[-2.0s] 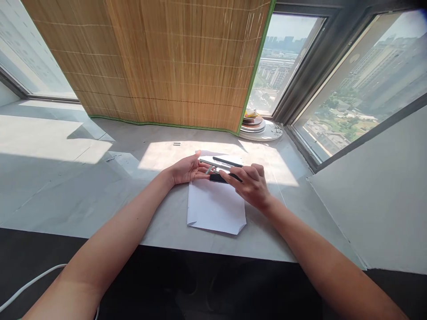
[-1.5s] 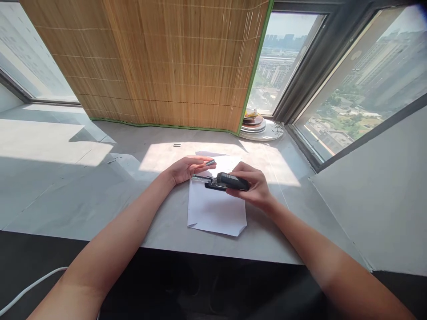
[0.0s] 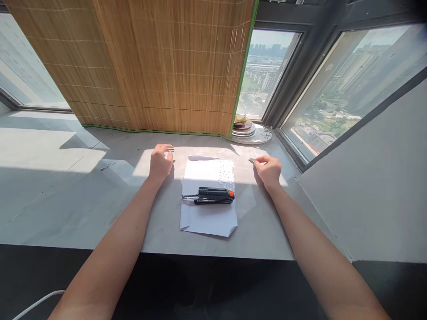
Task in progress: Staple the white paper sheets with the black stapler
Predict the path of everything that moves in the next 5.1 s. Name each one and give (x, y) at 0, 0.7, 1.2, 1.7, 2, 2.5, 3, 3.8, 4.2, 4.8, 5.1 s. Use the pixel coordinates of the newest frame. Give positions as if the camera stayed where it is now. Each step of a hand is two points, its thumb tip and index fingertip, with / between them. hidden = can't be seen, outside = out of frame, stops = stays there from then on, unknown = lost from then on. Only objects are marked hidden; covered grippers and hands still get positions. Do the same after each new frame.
black stapler with orange button: (214, 196) (214, 196) (212, 194) (233, 165) (228, 169) (226, 171) (225, 174) (224, 182) (231, 177) (246, 179) (239, 180)
white paper sheets: (209, 199) (209, 199) (209, 199) (209, 199) (209, 199) (209, 199) (209, 199) (209, 199) (209, 199) (202, 194) (200, 195)
strip of metal staples: (171, 150) (173, 158) (174, 154) (183, 151) (189, 154) (203, 165) hidden hidden hidden hidden hidden
left hand: (171, 152)/(174, 150) (172, 159)/(176, 160) (173, 156)/(177, 155) (182, 152)/(187, 153) (192, 155)/(195, 154) (207, 166)/(207, 164) (210, 173)/(212, 173) (213, 184)/(212, 172) (200, 164)/(200, 157) (184, 161)/(186, 160) (194, 165)/(194, 159)
right hand: (255, 162)/(253, 162) (227, 173)/(224, 171) (213, 202)/(205, 192) (231, 167)/(232, 161) (227, 173)/(227, 166) (225, 175)/(223, 168) (224, 177)/(221, 170) (222, 186)/(221, 178) (227, 180)/(228, 172) (243, 183)/(242, 178) (234, 186)/(232, 180)

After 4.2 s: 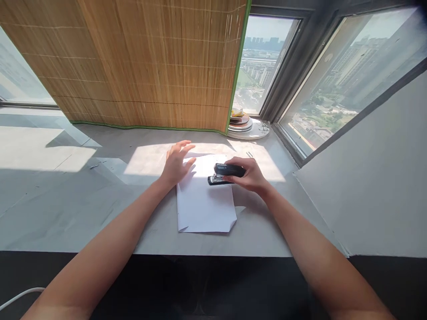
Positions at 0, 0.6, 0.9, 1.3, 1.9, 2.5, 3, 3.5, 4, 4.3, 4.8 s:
black stapler with orange button: (227, 173) (240, 175) (230, 177) (228, 177) (224, 175) (214, 178) (211, 179) (211, 181) (219, 176) (231, 175) (211, 171)
left hand: (195, 161)/(195, 153) (179, 158)/(181, 157) (189, 162)/(189, 155) (206, 187)/(207, 178) (207, 199)/(220, 192) (207, 203)/(221, 194) (207, 202)/(220, 193) (206, 203)/(220, 194) (206, 202)/(220, 193) (206, 202)/(221, 190) (171, 143)/(175, 161)
right hand: (223, 177)/(224, 168) (240, 180)/(239, 175) (230, 183)/(228, 176) (230, 184)/(226, 178) (227, 179)/(222, 172) (223, 181)/(216, 174) (222, 182)/(214, 177) (222, 183)/(212, 181) (226, 179)/(221, 172) (235, 180)/(235, 175) (215, 171)/(221, 171)

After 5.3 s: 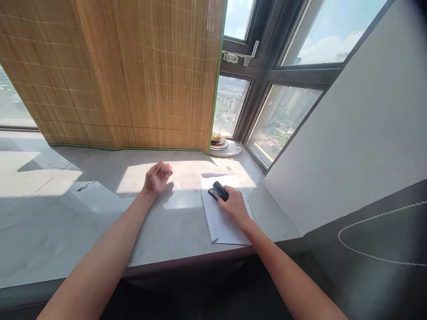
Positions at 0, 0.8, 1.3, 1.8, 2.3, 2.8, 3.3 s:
black stapler with orange button: (219, 192) (205, 188) (205, 188) (205, 188) (205, 188) (205, 188) (198, 187)
white paper sheets: (224, 211) (219, 202) (157, 213) (178, 205) (212, 206) (205, 207) (208, 204)
left hand: (163, 159)/(156, 174) (148, 162)/(141, 174) (109, 158)/(116, 176) (128, 157)/(127, 174) (182, 176)/(176, 183) (183, 182)/(184, 184) (184, 181)/(187, 183)
right hand: (217, 196)/(223, 199) (210, 176)/(210, 167) (153, 179)/(161, 166) (176, 177)/(185, 165) (207, 178)/(212, 167) (197, 181)/(201, 183) (199, 196)/(199, 194)

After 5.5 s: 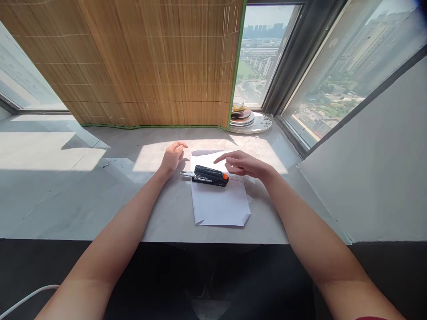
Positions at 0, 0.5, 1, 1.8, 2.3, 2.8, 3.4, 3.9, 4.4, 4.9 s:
black stapler with orange button: (210, 176) (211, 169) (212, 155) (212, 154) (212, 174) (212, 178) stops
strip of metal staples: hidden hidden hidden hidden (192, 161) (194, 167) (199, 172) (201, 172) (201, 170) (224, 144)
left hand: (184, 147)/(187, 149) (185, 150)/(181, 152) (199, 163)/(198, 164) (197, 158)/(192, 163) (192, 163)/(187, 170) (196, 167)/(189, 177) (201, 171)/(192, 183) (202, 171)/(192, 183) (200, 170)/(191, 181) (192, 158)/(185, 167)
right hand: (223, 163)/(216, 166) (211, 175)/(216, 174) (219, 159)/(209, 156) (220, 158)/(211, 153) (215, 179)/(219, 176) (209, 183)/(215, 178) (201, 174)/(203, 172) (201, 174)/(204, 176) (203, 171)/(207, 174) (229, 146)/(231, 149)

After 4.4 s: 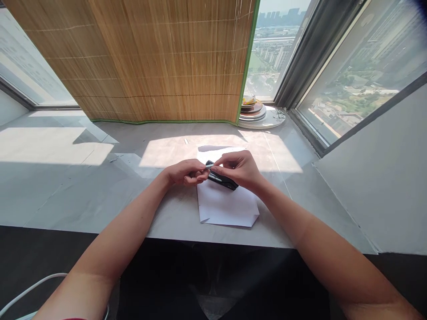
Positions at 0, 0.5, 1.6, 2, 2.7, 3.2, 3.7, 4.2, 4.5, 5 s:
black stapler with orange button: (222, 178) (222, 178) (222, 178) (222, 174) (222, 172) (227, 166) (228, 170) (233, 168) stops
strip of metal staples: (186, 140) (186, 140) (186, 149) (196, 139) (200, 144) (203, 155) (204, 163) (207, 158) (209, 161) (210, 164)
strip of metal staples: (209, 166) (234, 139) (272, 141) stops
left hand: (207, 167)/(197, 178) (198, 154)/(191, 163) (185, 149)/(189, 150) (195, 141)/(199, 141) (199, 143)/(203, 147) (208, 159)/(209, 156) (209, 170)/(213, 165) (207, 162)/(211, 156) (208, 162)/(210, 160) (211, 165)/(210, 165)
right hand: (210, 167)/(214, 171) (238, 141)/(240, 144) (228, 155)/(227, 158) (215, 177)/(223, 170) (215, 173)/(219, 171) (221, 169)/(222, 166) (222, 175)/(224, 170) (226, 170)/(226, 167) (227, 173)/(226, 170) (226, 175)/(227, 172)

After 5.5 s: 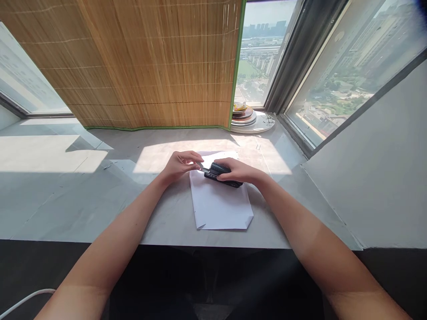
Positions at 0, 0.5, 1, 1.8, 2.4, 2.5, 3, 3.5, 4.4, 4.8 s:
left hand: (203, 167)/(204, 162) (207, 171)/(207, 167) (207, 171)/(208, 170) (205, 169)/(207, 170) (205, 167)/(207, 169) (205, 166)/(207, 168) (205, 167)/(205, 169) (201, 158)/(201, 160) (206, 171)/(208, 169) (202, 168)/(204, 168)

